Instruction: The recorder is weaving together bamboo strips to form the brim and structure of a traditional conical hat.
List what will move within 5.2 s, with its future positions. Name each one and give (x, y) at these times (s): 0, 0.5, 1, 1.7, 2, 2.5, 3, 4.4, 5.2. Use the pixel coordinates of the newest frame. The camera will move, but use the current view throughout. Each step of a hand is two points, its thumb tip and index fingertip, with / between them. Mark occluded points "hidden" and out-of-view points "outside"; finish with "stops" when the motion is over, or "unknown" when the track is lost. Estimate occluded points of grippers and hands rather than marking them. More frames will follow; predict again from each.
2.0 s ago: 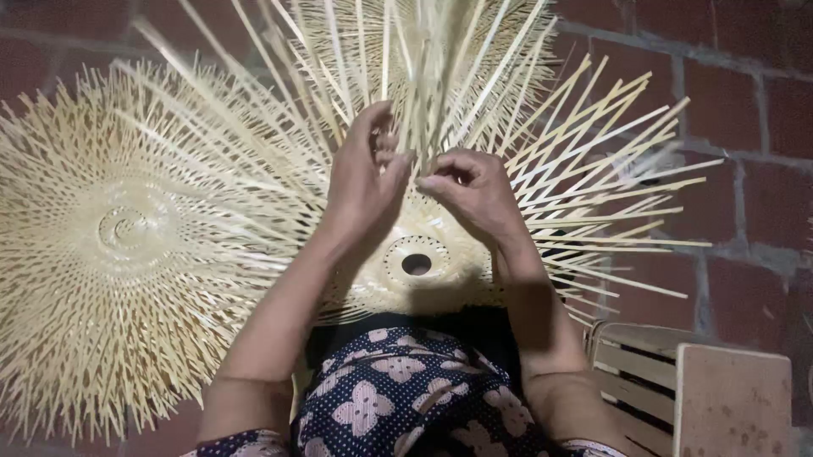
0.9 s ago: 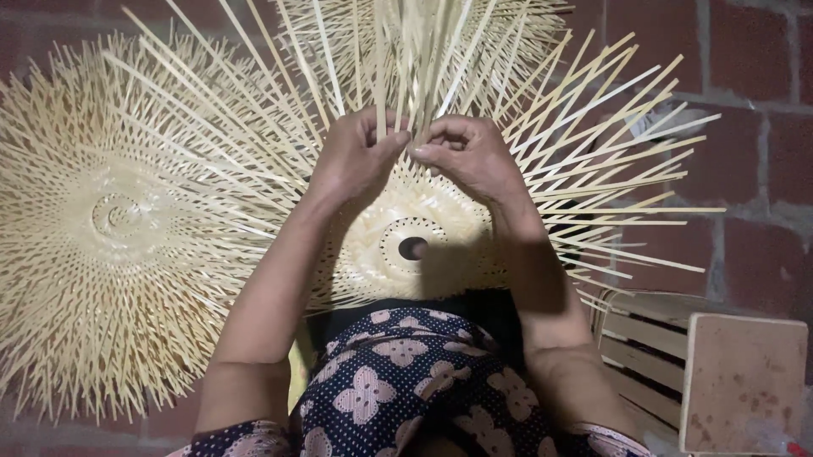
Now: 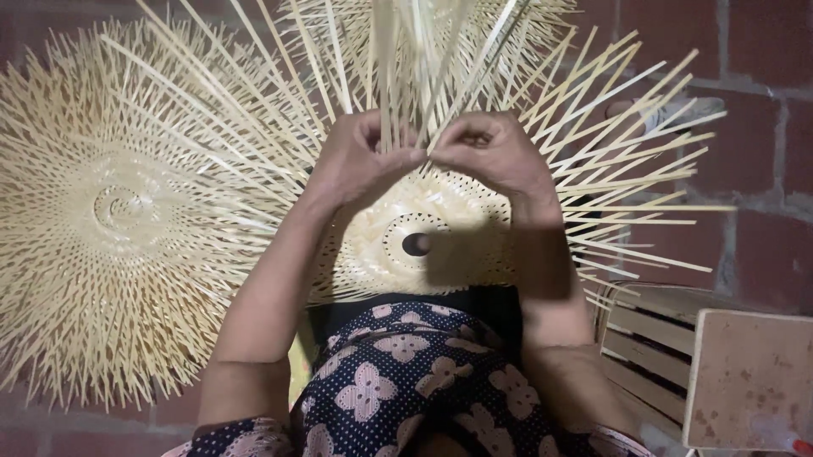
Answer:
woven bamboo hat disc with centre hole and long loose strips: (417, 223) (415, 228) (418, 226) (420, 230) (426, 232) (426, 230) (433, 234) (436, 231) (444, 232)
left hand: (420, 156)/(415, 146) (426, 162)/(431, 136) (415, 147)/(413, 133) (424, 161)/(422, 153) (434, 166)/(431, 166) (437, 159)/(429, 151) (447, 174)/(444, 170) (448, 161)/(451, 168) (468, 166)/(465, 167)
right hand: (433, 165)/(437, 163) (449, 167)/(450, 155) (472, 123)/(466, 113) (443, 160)/(450, 157) (447, 134)/(455, 100) (459, 148)/(465, 144) (452, 132)/(469, 129) (465, 113)/(472, 131) (452, 132)/(467, 121)

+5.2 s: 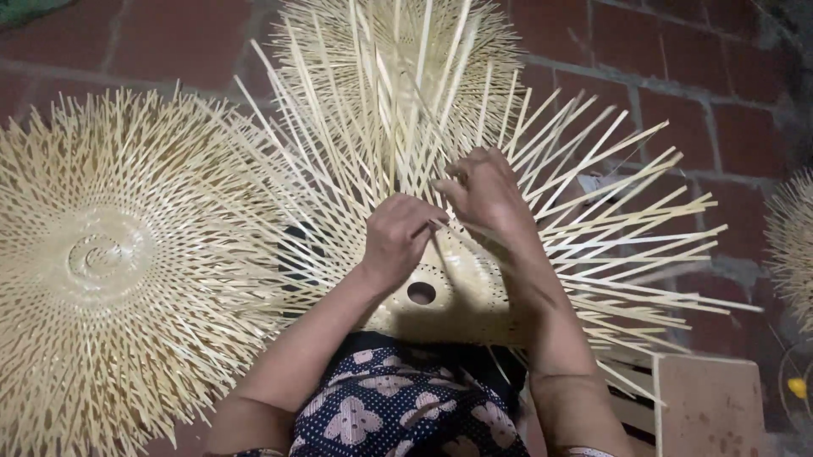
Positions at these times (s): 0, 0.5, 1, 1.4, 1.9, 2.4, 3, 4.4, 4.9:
woven bamboo hat disc with centre hole and long loose strips: (426, 273) (424, 273) (438, 224) (440, 212) (371, 237) (376, 238) (377, 238) (394, 245) (387, 243)
left hand: (446, 215)/(444, 216) (436, 211)/(429, 207) (419, 144)/(410, 142) (430, 132)/(410, 127) (407, 192)/(400, 171) (404, 168)/(397, 175) (397, 180)/(383, 177) (406, 188)/(403, 189) (405, 191)/(392, 189)
right hand: (434, 185)/(445, 177) (453, 176)/(448, 166) (500, 119)/(501, 138) (500, 114)/(501, 123) (449, 151)/(455, 135) (430, 146)/(432, 139) (430, 188)/(432, 175) (416, 163)/(417, 143) (427, 149)/(439, 120)

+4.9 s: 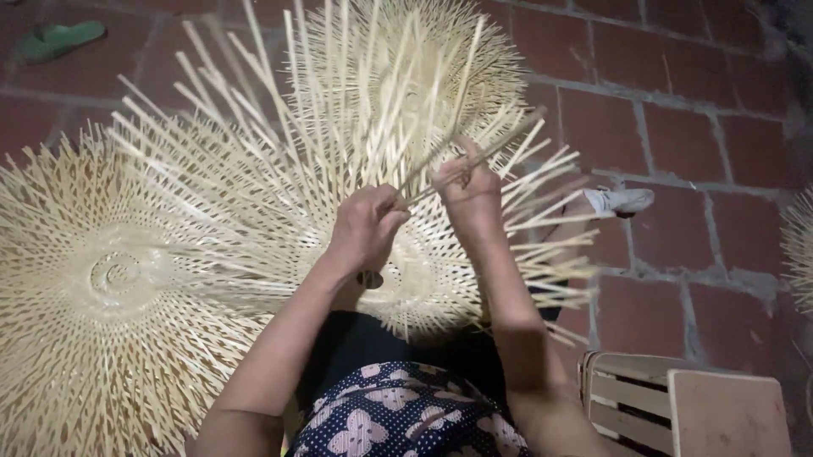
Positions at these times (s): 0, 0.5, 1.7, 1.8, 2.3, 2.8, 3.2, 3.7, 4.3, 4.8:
left hand: (411, 213)/(398, 211) (412, 213)/(408, 212) (412, 214)/(396, 184) (417, 211)/(401, 194) (409, 203)/(393, 196) (415, 209)/(412, 211) (407, 201)/(394, 207) (411, 207)/(406, 206) (403, 203)/(390, 202) (405, 206)/(401, 206)
right hand: (430, 172)/(442, 144) (407, 186)/(415, 164) (445, 170)/(439, 171) (430, 177)/(431, 166) (428, 183)/(425, 169) (414, 180)/(433, 169) (438, 200)/(435, 192) (430, 182)/(437, 179) (431, 189)/(427, 183) (432, 175)/(432, 171)

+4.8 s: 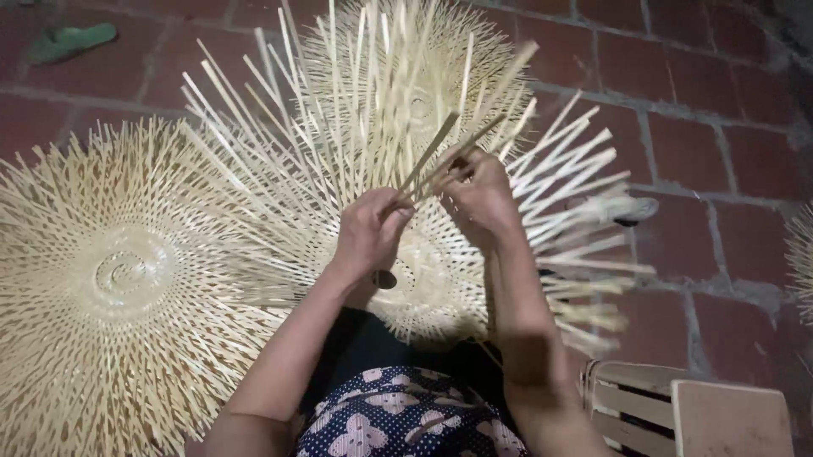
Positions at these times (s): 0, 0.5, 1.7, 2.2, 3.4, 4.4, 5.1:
woven bamboo hat disc with centre hole and long loose strips: (403, 264) (398, 260) (383, 275) (388, 288) (396, 279) (401, 287) (392, 281)
left hand: (411, 210)/(406, 210) (406, 198)/(400, 197) (373, 213)/(359, 202) (409, 232)/(393, 215) (406, 215)/(401, 215) (420, 220)/(413, 225) (407, 216)/(397, 209)
right hand: (437, 180)/(438, 176) (431, 210)/(432, 202) (427, 181)/(429, 188) (443, 189)/(435, 181) (430, 180)/(431, 174) (436, 177)/(449, 171) (426, 195)/(423, 179)

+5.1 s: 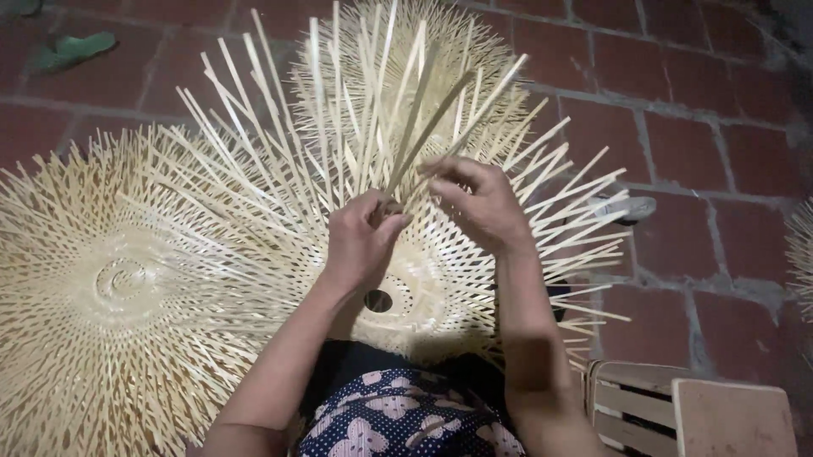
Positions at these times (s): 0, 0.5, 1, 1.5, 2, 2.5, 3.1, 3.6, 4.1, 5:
left hand: (408, 217)/(398, 210) (389, 210)/(362, 203) (417, 230)/(403, 208) (423, 219)/(419, 224) (424, 225)/(416, 220) (406, 213)/(412, 211) (410, 240)/(397, 219) (414, 243)/(395, 213) (388, 221)/(384, 216) (377, 218)/(372, 217)
right hand: (427, 195)/(423, 179) (434, 179)/(443, 146) (448, 184)/(448, 187) (424, 185)/(431, 171) (447, 174)/(465, 134) (453, 181)/(451, 177) (460, 179)/(463, 154) (450, 226)/(448, 220) (450, 232)/(471, 209) (435, 235)/(449, 214)

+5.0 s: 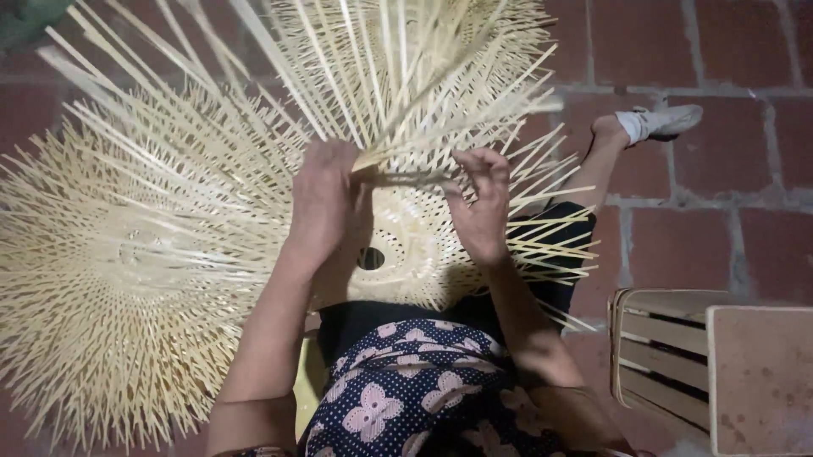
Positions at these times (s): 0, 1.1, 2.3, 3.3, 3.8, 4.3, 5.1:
woven bamboo hat disc with centre hole and long loose strips: (381, 239) (372, 251) (365, 250) (368, 255) (362, 255) stops
left hand: (367, 171)/(361, 171) (380, 195)/(368, 165) (368, 187)/(363, 162) (369, 198)/(365, 175) (379, 202)/(373, 170) (372, 194)/(367, 188) (382, 204)/(368, 188)
right hand: (437, 181)/(450, 156) (427, 187)/(438, 165) (415, 193)/(421, 172) (419, 199)/(425, 184) (405, 194)/(413, 177) stops

